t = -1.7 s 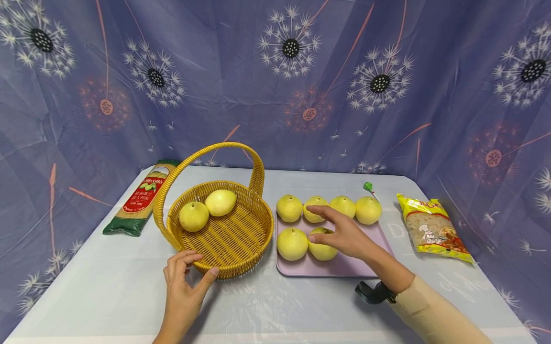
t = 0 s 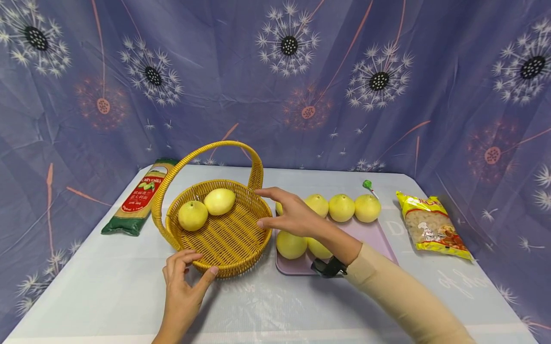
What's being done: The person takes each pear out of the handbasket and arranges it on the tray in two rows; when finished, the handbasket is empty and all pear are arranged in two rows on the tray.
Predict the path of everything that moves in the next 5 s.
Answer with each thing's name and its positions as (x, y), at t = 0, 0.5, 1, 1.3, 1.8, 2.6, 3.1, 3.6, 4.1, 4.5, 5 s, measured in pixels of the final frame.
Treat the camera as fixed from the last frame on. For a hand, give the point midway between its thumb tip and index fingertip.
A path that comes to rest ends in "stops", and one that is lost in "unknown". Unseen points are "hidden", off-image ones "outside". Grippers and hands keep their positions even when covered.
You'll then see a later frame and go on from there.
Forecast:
right hand: (255, 208) (239, 205) (223, 204) (212, 204) (198, 205) (192, 204) (189, 200) (186, 201) (185, 205) (184, 207) (184, 213)

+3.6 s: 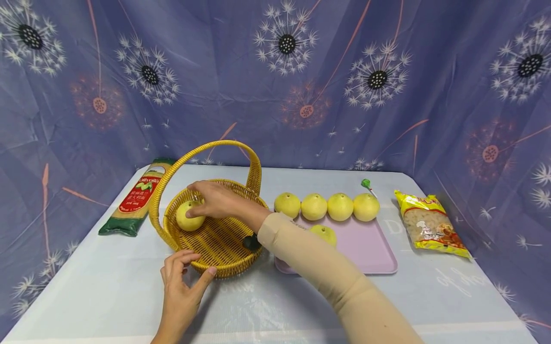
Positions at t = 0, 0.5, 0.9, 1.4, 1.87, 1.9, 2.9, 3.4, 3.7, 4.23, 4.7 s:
round yellow pear: (190, 216) (190, 216) (190, 215) (190, 215) (190, 215) (190, 215) (190, 220) (189, 213) (187, 211) (186, 206) (192, 202)
right hand: (184, 201) (183, 205) (182, 207) (182, 213) (183, 213) (183, 213) (182, 220) (182, 212) (181, 210) (181, 203) (186, 200)

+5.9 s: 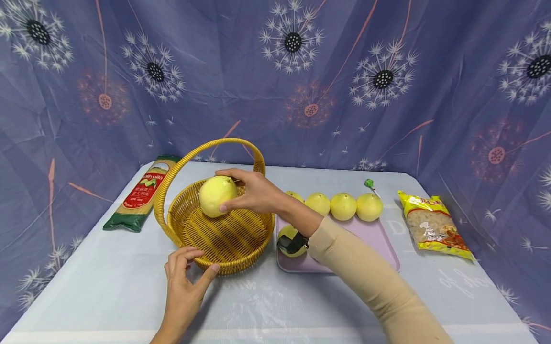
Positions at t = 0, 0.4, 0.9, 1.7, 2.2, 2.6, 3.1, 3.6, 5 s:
round yellow pear: (218, 195) (230, 194) (248, 192) (284, 194) (306, 199) (321, 205) (334, 210) (344, 215) (359, 233)
right hand: (216, 191) (228, 189) (248, 187) (286, 191) (309, 196) (325, 201) (339, 206) (350, 212) (364, 229)

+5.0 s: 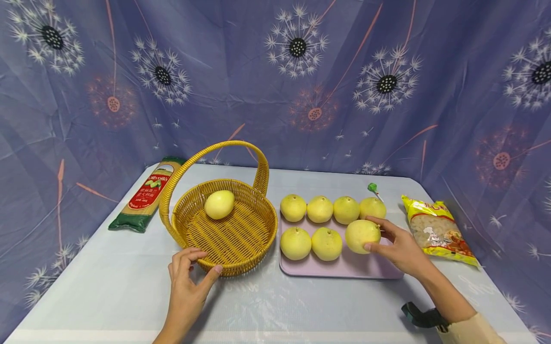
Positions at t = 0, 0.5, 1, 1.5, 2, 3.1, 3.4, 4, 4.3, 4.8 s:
right hand: (367, 232) (365, 236) (363, 239) (362, 239) (361, 240) (361, 236) (360, 234) (346, 225) (336, 222) (316, 217)

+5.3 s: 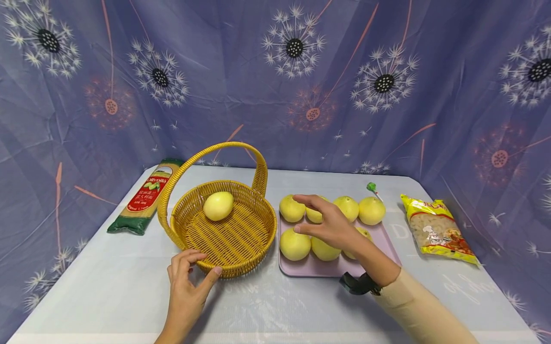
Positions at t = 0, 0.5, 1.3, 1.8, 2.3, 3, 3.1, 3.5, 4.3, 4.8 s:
right hand: (294, 213) (276, 209) (248, 199) (233, 195) (220, 191) (214, 187) (214, 185) (216, 184) (213, 188) (215, 191)

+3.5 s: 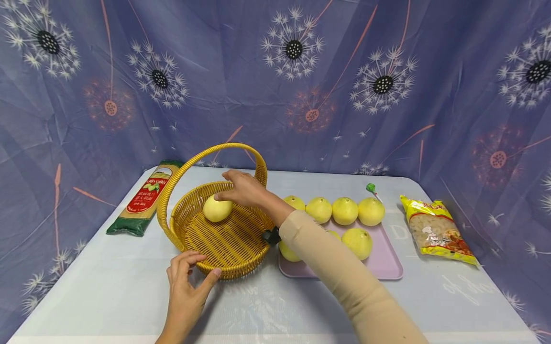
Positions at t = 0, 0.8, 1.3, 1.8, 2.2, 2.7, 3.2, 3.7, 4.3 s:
oval yellow pear: (217, 207) (217, 207) (217, 207) (217, 207) (217, 207) (216, 207) (211, 209) (205, 215) (205, 216)
right hand: (216, 185) (213, 189) (215, 192) (215, 197) (215, 199) (210, 200) (205, 204) (200, 211) (200, 213)

